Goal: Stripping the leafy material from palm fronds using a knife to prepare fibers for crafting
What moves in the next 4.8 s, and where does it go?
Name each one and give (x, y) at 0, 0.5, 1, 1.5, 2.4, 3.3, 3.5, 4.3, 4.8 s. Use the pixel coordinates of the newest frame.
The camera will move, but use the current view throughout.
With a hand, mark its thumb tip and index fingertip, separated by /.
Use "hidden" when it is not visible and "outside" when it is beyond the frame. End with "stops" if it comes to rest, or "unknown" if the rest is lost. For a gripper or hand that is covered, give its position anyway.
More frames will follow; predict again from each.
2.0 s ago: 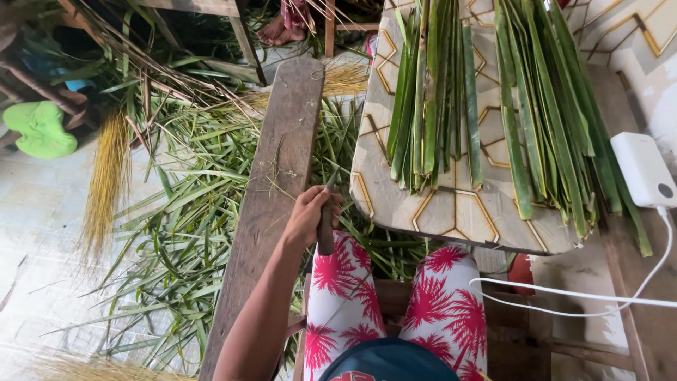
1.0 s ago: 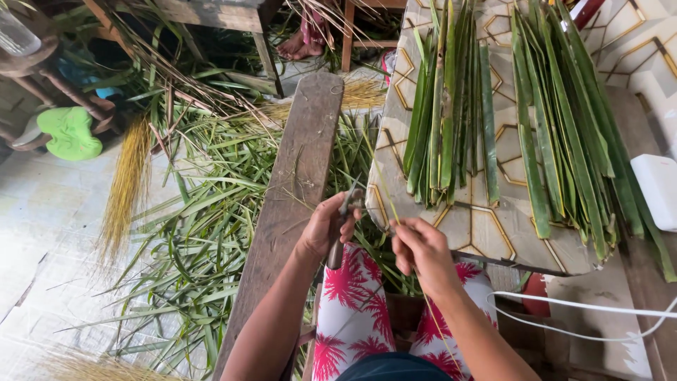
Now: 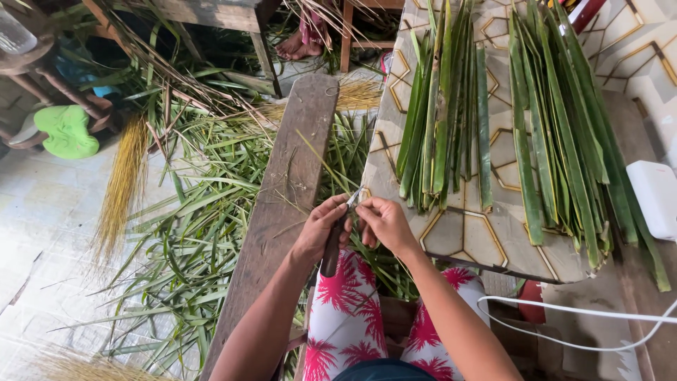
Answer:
small knife with dark wooden handle: (338, 230) (339, 233) (340, 232) (341, 224) (332, 226) (330, 228) (326, 226) (282, 202) (267, 198)
thin yellow-green palm leaf midrib: (366, 210) (368, 209) (368, 210) (372, 210) (364, 210) (362, 211) (361, 211) (356, 217) (354, 219)
left hand: (342, 206)/(348, 197) (346, 209)/(351, 202) (347, 211)/(354, 202) (354, 203)/(359, 196) (346, 207)/(352, 196) (346, 209)/(352, 198) (340, 203)/(346, 193) (284, 176)/(285, 167) (264, 168)/(264, 159)
right hand: (359, 208)/(355, 214) (365, 205)/(361, 209) (365, 206)/(363, 210) (371, 202)/(366, 205) (364, 211)/(360, 216) (363, 212)/(357, 208) (364, 214)/(358, 210) (360, 223)/(353, 219) (359, 224)/(352, 222)

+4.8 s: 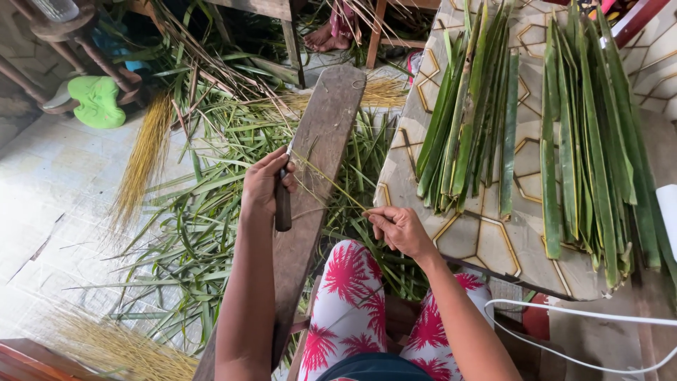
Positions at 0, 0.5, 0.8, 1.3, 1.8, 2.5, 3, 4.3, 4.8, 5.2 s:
small knife with dark wooden handle: (284, 184) (303, 196) (343, 217) (345, 219) (335, 211) (301, 191) (277, 186) (335, 210) (287, 187) (319, 206)
thin yellow-green palm leaf midrib: (368, 213) (379, 204) (382, 203) (381, 202) (377, 204) (370, 212) (372, 212) (379, 205) (371, 214) (384, 201)
left hand: (284, 154)/(284, 145) (310, 164)/(314, 151) (360, 199)/(366, 189) (363, 200)/(368, 192) (348, 191)/(354, 181) (306, 165)/(308, 154) (276, 154)/(280, 141) (347, 188)/(354, 179) (287, 158)/(290, 146) (335, 176)/(341, 166)
right hand: (372, 219)/(365, 215) (383, 205)/(375, 204) (387, 202)/(378, 200) (382, 206)/(376, 205) (378, 211)/(372, 208) (372, 218)/(366, 215) (375, 217)/(370, 216) (379, 211)/(376, 209) (373, 220)/(370, 218) (385, 204)/(378, 204)

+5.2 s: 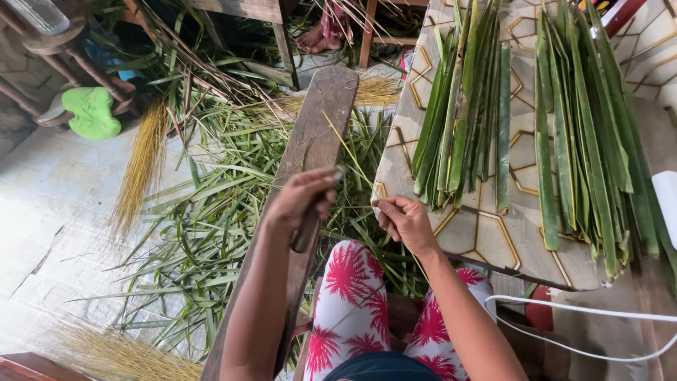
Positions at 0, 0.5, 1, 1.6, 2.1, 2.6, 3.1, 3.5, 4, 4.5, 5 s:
small knife with dark wooden handle: (315, 208) (334, 218) (282, 193) (342, 221) (314, 207) (282, 191) (281, 185) (307, 205) (333, 218) (290, 196) (268, 188)
thin yellow-green palm leaf midrib: (380, 201) (375, 203) (367, 215) (377, 204) (372, 211) (369, 217) (367, 217) (374, 206) (373, 205) (368, 216) (368, 218)
left hand: (330, 177)/(337, 168) (349, 195)/(356, 186) (284, 162)/(287, 151) (357, 202)/(364, 194) (325, 178)/(329, 170) (283, 160)/(285, 153) (274, 154)/(275, 149) (317, 171)/(320, 161) (351, 195)/(356, 189) (295, 164)/(298, 157) (263, 156)/(266, 151)
right hand: (381, 204)/(375, 204) (376, 209)/(371, 208) (369, 221)/(366, 219) (377, 209)/(374, 206) (373, 216)/(371, 213) (369, 221)/(367, 220) (368, 222)/(366, 221) (371, 211)/(370, 207) (372, 211)/(371, 210) (368, 221)/(368, 218) (368, 223)/(367, 221)

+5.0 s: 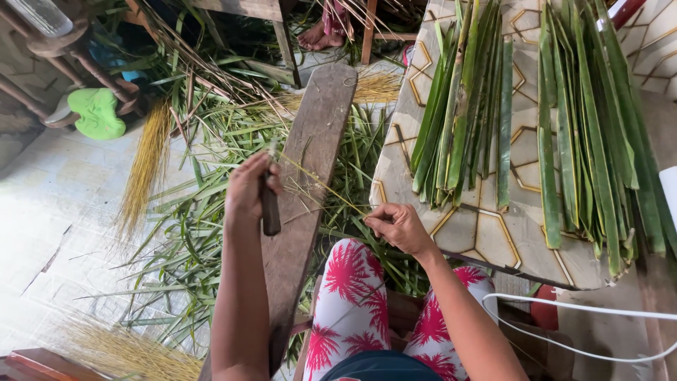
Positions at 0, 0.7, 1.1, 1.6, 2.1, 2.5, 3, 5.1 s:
small knife with dark wooden handle: (269, 187) (289, 197) (300, 201) (304, 210) (313, 214) (333, 222) (287, 212) outside
thin yellow-green palm leaf midrib: (368, 217) (372, 204) (371, 205) (373, 204) (377, 198) (376, 206) (374, 205) hidden
left hand: (263, 156)/(266, 151) (294, 179)/(295, 159) (306, 184)/(308, 157) (319, 189)/(322, 156) (336, 204)/(340, 190) (359, 218)/(351, 222) (314, 210)/(318, 206) outside/(188, 362)
right hand: (368, 223)/(367, 220) (371, 210)/(371, 213) (371, 209)/(370, 212) (372, 206)/(371, 210) (376, 201)/(374, 199) (364, 221)/(363, 204) (363, 220)/(364, 216) (364, 329)/(356, 319)

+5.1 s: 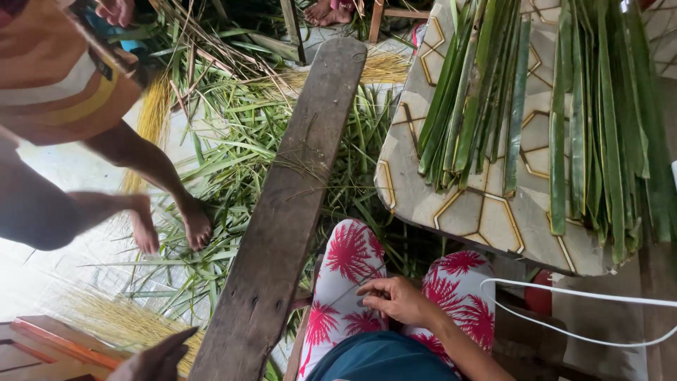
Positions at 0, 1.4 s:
small knife with dark wooden handle: (161, 352) (370, 212)
left hand: (180, 355)/(192, 335) (390, 189)/(395, 196)
right hand: (365, 305)/(357, 296) (576, 221)/(582, 214)

